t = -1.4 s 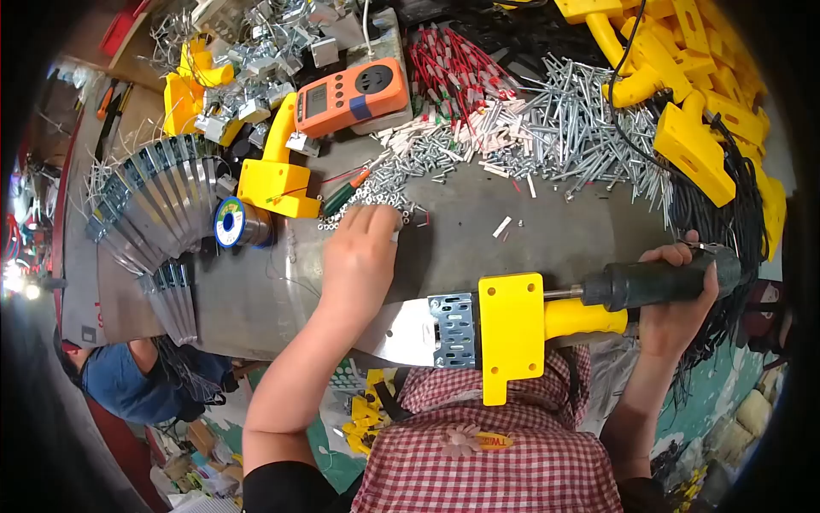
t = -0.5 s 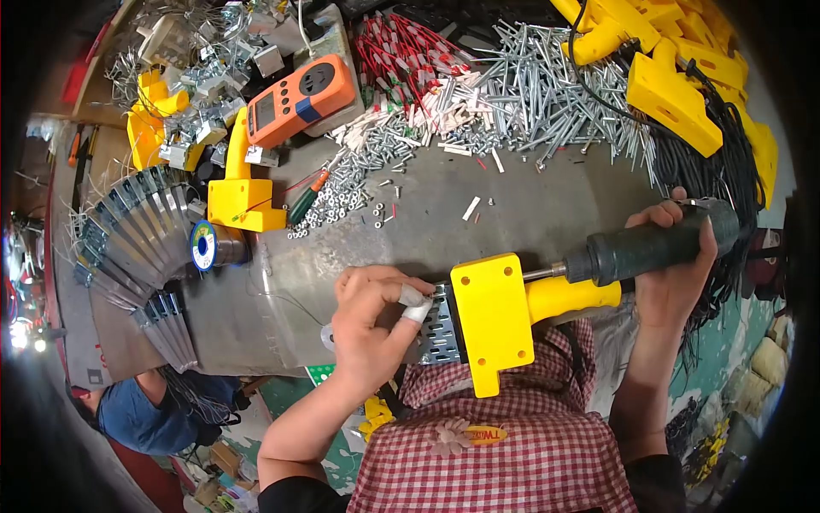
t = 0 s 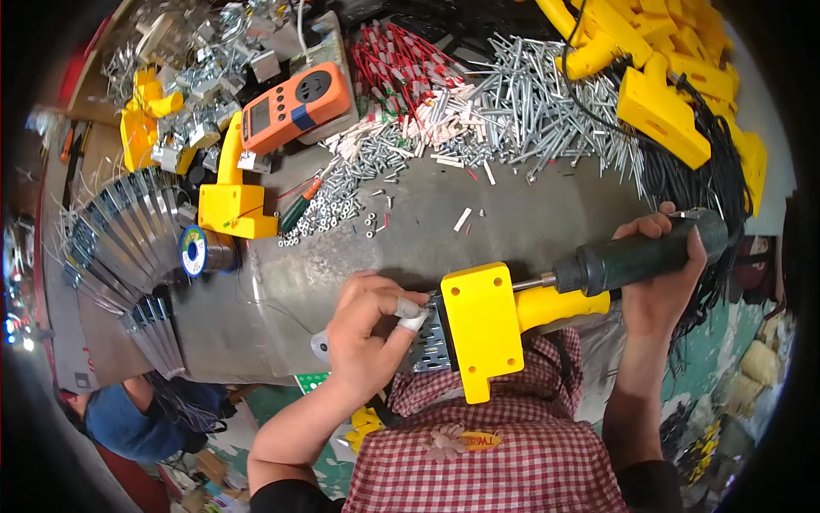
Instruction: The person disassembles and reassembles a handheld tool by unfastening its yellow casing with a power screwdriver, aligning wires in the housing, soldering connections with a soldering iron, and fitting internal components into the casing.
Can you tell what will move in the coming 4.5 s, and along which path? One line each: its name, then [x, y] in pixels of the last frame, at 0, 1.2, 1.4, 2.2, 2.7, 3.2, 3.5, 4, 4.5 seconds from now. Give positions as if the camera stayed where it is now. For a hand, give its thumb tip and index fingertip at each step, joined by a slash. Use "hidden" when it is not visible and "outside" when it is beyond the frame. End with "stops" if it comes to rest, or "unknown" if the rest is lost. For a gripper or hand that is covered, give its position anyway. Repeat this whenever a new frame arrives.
dark green power screwdriver: [634, 259] [653, 290] [650, 306] [635, 303] [641, 307] [635, 329] [633, 332] [630, 320] [634, 323]
left hand: [412, 311]/[404, 308] [412, 306]/[415, 287] [417, 308]/[418, 289] [361, 257]/[368, 244] [360, 270]/[367, 258] [426, 368]/[421, 371] [426, 370]/[421, 372] [423, 367]/[423, 356] [424, 362]/[423, 357]
right hand: [695, 232]/[670, 204] [720, 265]/[697, 227] [712, 286]/[691, 246] [699, 281]/[678, 240] [701, 284]/[678, 244] [697, 316]/[681, 273] [693, 322]/[679, 279] [689, 310]/[675, 276] [697, 318]/[684, 283]

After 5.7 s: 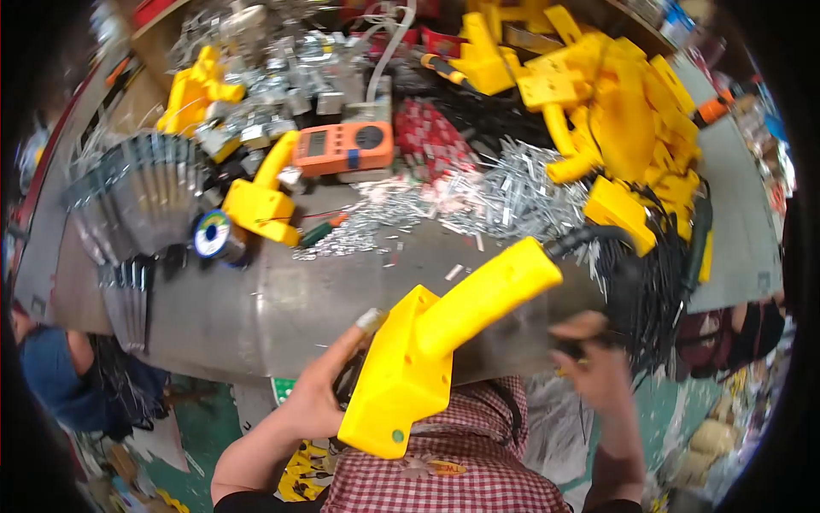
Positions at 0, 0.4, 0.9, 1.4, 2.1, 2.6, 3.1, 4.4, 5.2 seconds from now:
assembled yellow pipe welder with cord: [407, 366] [297, 300] [282, 281] [286, 276] [272, 276] [282, 276] hidden [254, 276] [247, 251]
round black dial knob: hidden hidden hidden hidden [323, 267] [317, 270] [315, 264] [286, 272] [276, 268]
left hand: [396, 416]/[372, 316] [308, 363]/[283, 317] [289, 324]/[258, 285] [282, 317]/[254, 279] stops
right hand: [563, 356]/[565, 333] [365, 100]/[371, 99] [355, 125]/[363, 119] [225, 174]/[228, 160] [333, 277]/[331, 247] [326, 264]/[325, 250] [323, 272]/[321, 245] [297, 291]/[295, 266] [273, 285]/[265, 270]

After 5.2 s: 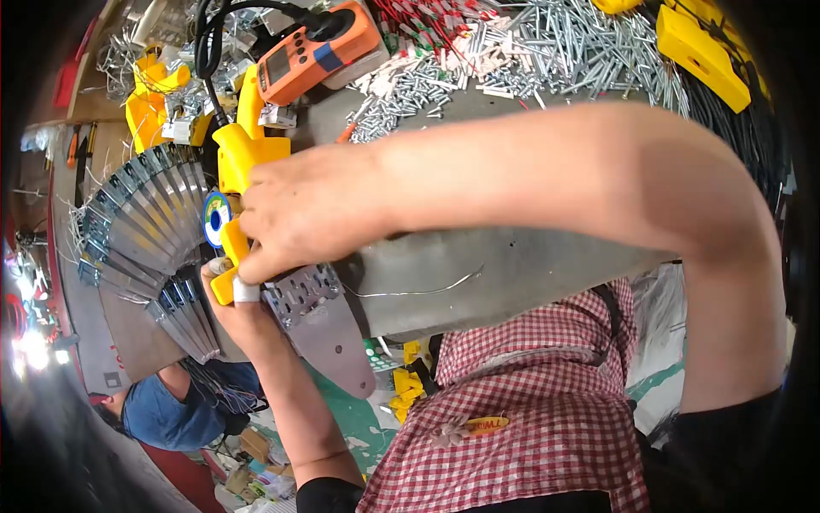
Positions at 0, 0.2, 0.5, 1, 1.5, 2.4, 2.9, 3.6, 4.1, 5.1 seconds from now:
assembled yellow pipe welder with cord: [241, 231] [271, 232] [268, 227] [273, 230] [272, 229] [270, 256] [263, 433] [373, 338] [377, 331] [377, 331]
round black dial knob: [272, 238] [269, 238] [271, 239] [256, 250] [252, 246] [254, 286] hidden hidden hidden hidden
metal heating plate with white wires: hidden hidden hidden hidden hidden hidden hidden hidden [180, 310] [359, 332]
left hand: [244, 267]/[223, 257] [237, 265]/[221, 253] [243, 270]/[223, 261] [260, 278]/[246, 240] [265, 267]/[232, 251] [249, 244]/[222, 192] [206, 403]/[195, 382] [348, 326]/[348, 320] [188, 331]/[167, 336] [346, 354]/[321, 321]
right hand: [277, 260]/[261, 247] [283, 227]/[269, 212] [287, 37]/[319, 5] [306, 20]/outside [298, 27]/[309, 0] [301, 26]/[305, 2] [254, 335]/[216, 300] [356, 346]/[338, 349] [358, 355]/[338, 355] outside

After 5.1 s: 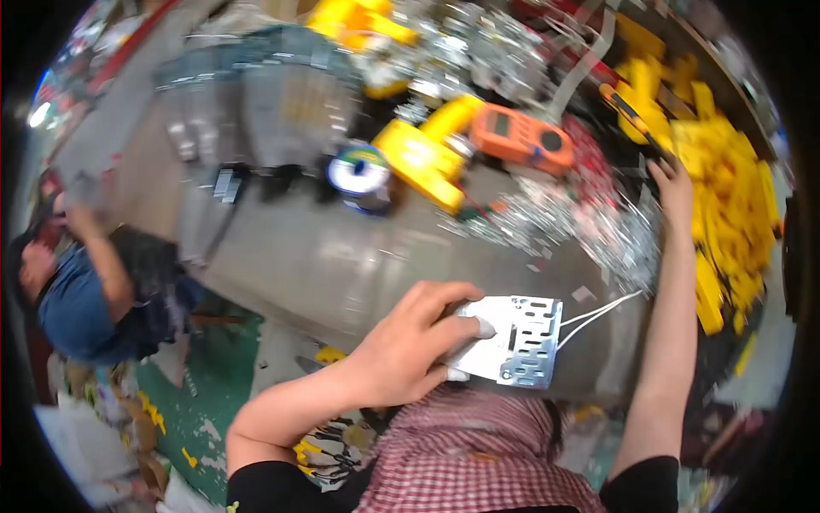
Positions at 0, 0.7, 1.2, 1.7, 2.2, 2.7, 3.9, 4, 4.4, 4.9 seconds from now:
metal heating plate with white wires: [500, 341] [530, 339] [541, 339] [559, 342] stops
black plastic spacer: hidden [618, 337] [582, 354] stops
yellow casing half with dial hole: [706, 296] [706, 296] [706, 296] [607, 347] [593, 278] [570, 258] [547, 268] [548, 268] [574, 283] [587, 279]
yellow casing cover half: hidden [714, 288] [714, 288] [637, 319] [695, 272] [709, 274] stops
few long silver screws: hidden hidden hidden hidden hidden hidden [622, 246] [631, 239] [654, 270] [663, 288]
left hand: [440, 356]/[474, 320] [563, 356]/[577, 344] [550, 374]/[592, 324] [608, 405]/[627, 338] [590, 326]/[538, 210] [547, 273]/[507, 199] [532, 288]/[506, 216] [538, 289]/[513, 214] [571, 314]/[552, 227] [589, 304]/[586, 213]
right hand: [653, 162]/[659, 152] [608, 358]/[618, 336] [580, 356]/[603, 298] [629, 381]/[677, 314] [700, 307]/[705, 285] [666, 306]/[672, 297] [624, 251]/[628, 246] [629, 244]/[633, 239] [640, 280]/[639, 269] [662, 300]/[669, 287]

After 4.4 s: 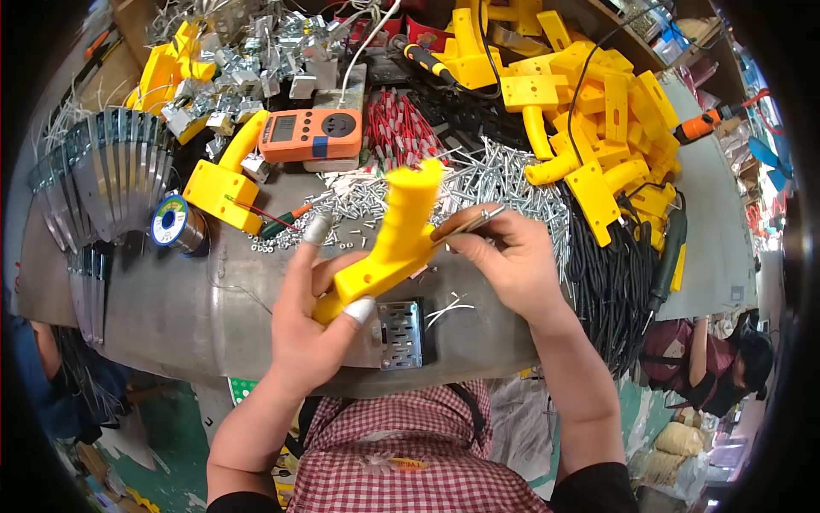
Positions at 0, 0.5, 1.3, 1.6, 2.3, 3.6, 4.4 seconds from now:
dark green power screwdriver: [669, 256] [669, 256] [669, 256] [669, 256] [669, 256] [669, 256] [618, 299]
metal heating plate with white wires: [378, 336] [378, 336] [378, 336] [343, 332] [339, 330] [335, 329] [337, 336]
black plastic spacer: [425, 331] [425, 331] [426, 334] [426, 336] [421, 338] hidden [414, 354]
yellow casing half with dial hole: [382, 267] [400, 259] [466, 353] [478, 313] [450, 327] [442, 334] [445, 344]
few long silver screws: [471, 223] [493, 240] [526, 361] [530, 337] [488, 348] hidden hidden
left hand: [367, 305]/[316, 220] [389, 288]/[337, 193] [456, 351]/[452, 239] [430, 374]/[426, 266] [414, 373]/[420, 288] [426, 386]/[425, 290] [426, 395]/[425, 303]
right hand: [453, 241]/[447, 229] [495, 255]/[502, 236] [529, 335]/[499, 310] [536, 324]/[521, 273] [490, 351]/[483, 304] [475, 364]/[476, 316] [654, 302]/[648, 252]

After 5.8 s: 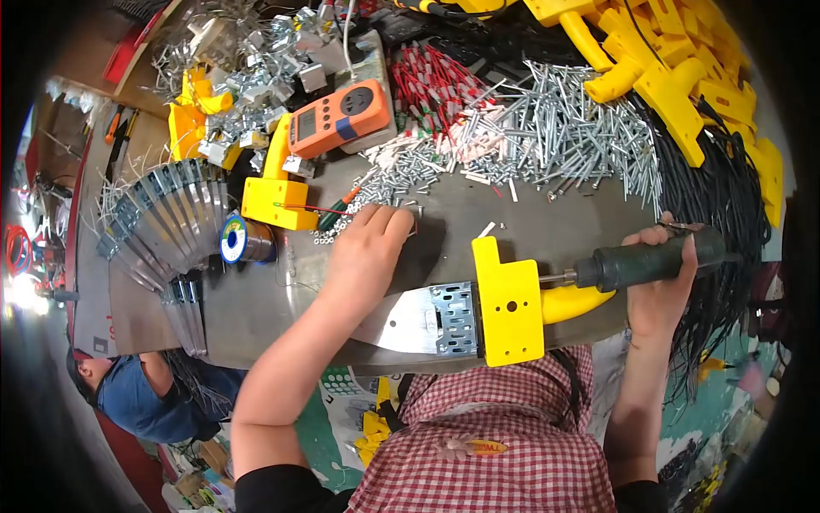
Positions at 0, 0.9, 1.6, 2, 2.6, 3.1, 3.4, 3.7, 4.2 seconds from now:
dark green power screwdriver: [643, 263] [645, 270] [651, 266] [666, 267] [656, 316] stops
metal heating plate with white wires: [413, 321] [443, 326] [375, 323] [382, 313] [445, 313] [416, 308] [424, 297] [419, 297] [408, 296]
left hand: [392, 236]/[402, 224] [445, 302]/[439, 294] [450, 314]/[453, 289] [472, 302]/[466, 269] [467, 289]/[450, 250] [400, 236]/[413, 226] [443, 338]/[440, 335] [454, 344]/[452, 344] [454, 341]/[453, 330]
right hand: [688, 241]/[666, 214] [696, 251]/[677, 227] [701, 248]/[681, 222] [722, 255]/[703, 219] [707, 306]/[697, 268] [705, 306]/[693, 263] [704, 305]/[692, 264] [703, 308]/[690, 273] [699, 308]/[689, 275]

